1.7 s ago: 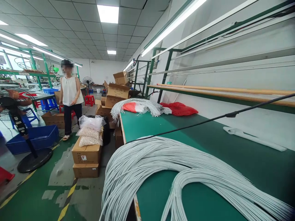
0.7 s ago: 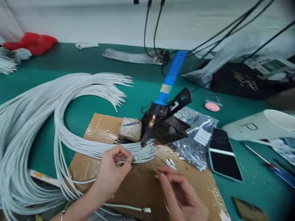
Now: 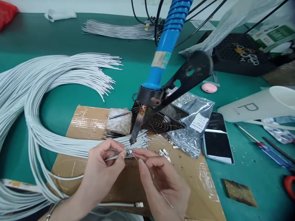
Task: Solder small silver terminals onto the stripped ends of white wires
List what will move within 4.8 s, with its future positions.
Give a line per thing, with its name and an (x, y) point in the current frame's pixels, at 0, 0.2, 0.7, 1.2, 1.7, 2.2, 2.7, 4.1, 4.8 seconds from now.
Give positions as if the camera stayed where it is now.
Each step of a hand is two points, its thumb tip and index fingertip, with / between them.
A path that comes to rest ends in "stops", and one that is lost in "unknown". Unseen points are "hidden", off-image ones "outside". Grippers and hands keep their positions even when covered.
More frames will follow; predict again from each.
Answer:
white wire with silver terminal: (112, 158) (113, 157) (113, 155) (114, 152) stops
thin solder wire: (159, 191) (160, 190) (160, 186) (160, 184) stops
left hand: (127, 153)/(123, 158) (129, 152)/(124, 156) (128, 149)/(126, 154) (129, 146)/(125, 151) stops
right hand: (142, 160)/(143, 173) (141, 159)/(143, 172) (141, 158)/(144, 170) (141, 157)/(144, 167) (142, 156)/(144, 167) (141, 154)/(144, 165) (141, 155)/(144, 165) (140, 155)/(142, 163) (138, 154)/(141, 162)

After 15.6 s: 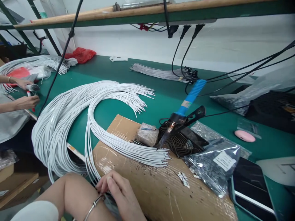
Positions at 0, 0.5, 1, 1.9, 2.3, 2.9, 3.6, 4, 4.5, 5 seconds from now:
thin solder wire: hidden hidden hidden hidden (219, 220) (174, 201) (187, 201) (180, 205) hidden hidden
white wire: hidden hidden hidden (143, 183) (143, 177) (142, 177) (141, 175) (142, 175) (140, 179) (138, 179)
small silver terminal: hidden hidden hidden (184, 181) (187, 189) (151, 180) (166, 183) (152, 180) (151, 185) (151, 189)
right hand: (108, 174)/(101, 194) (104, 174)/(97, 189) outside/(208, 217) (187, 181)/(190, 187) (187, 186)/(193, 191) (153, 184)/(151, 182) (168, 181)/(166, 184) (154, 181)/(152, 176) (153, 186)/(149, 181) (153, 192)/(148, 189)

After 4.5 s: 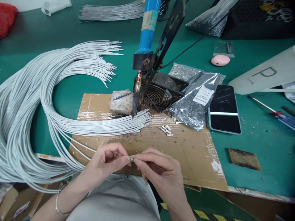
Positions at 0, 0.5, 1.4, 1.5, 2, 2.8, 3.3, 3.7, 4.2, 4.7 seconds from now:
thin solder wire: hidden hidden hidden hidden (161, 169) (161, 170) (155, 175) (159, 166) (158, 164) (162, 166)
white wire: (120, 158) (119, 159) (122, 166) (123, 166) (118, 154) (120, 159) (119, 156) (116, 152) stops
small silver terminal: (132, 160) (133, 164) (132, 178) (134, 179) (132, 156) (136, 159) (134, 151) (133, 148) (133, 150) (134, 151)
left hand: (133, 155)/(126, 166) (132, 161)/(124, 169) (134, 174)/(130, 180) (136, 175)/(130, 180) (127, 153)/(127, 160) (128, 155)/(127, 164) (133, 147)/(129, 154) (129, 145)/(127, 151) (128, 148)/(128, 152) (128, 149)/(128, 154)
right hand: (134, 159)/(129, 157) (135, 165)/(129, 166) (135, 173)/(133, 179) (134, 174)/(133, 181) (135, 158)/(131, 156) (133, 154)/(133, 162) (134, 156)/(131, 154) (138, 151)/(133, 148) (136, 151)/(133, 148) (139, 151)/(135, 150)

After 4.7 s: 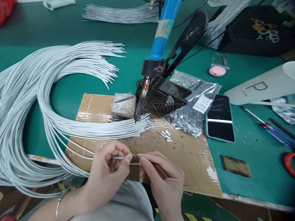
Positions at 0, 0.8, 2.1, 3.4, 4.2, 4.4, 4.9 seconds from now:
thin solder wire: (164, 174) (163, 176) (163, 178) (163, 164) (162, 162) (163, 159) (166, 151)
white wire: (118, 158) (118, 158) (116, 154) (119, 152) (120, 150) (120, 147) (119, 138)
small silver terminal: (136, 156) (135, 158) (136, 158) (134, 150) (134, 150) (137, 146) (136, 136)
left hand: (129, 154)/(130, 159) (133, 156)/(131, 159) (128, 152)/(128, 156) (128, 149)/(130, 155) (129, 148)/(130, 153) (128, 146)/(130, 150) (127, 137)/(129, 139)
right hand: (140, 157)/(137, 155) (138, 159)/(136, 158) (138, 159)/(134, 160) (137, 149)/(134, 149) (136, 148)/(134, 148) (154, 144)/(140, 138) (158, 136)/(152, 142)

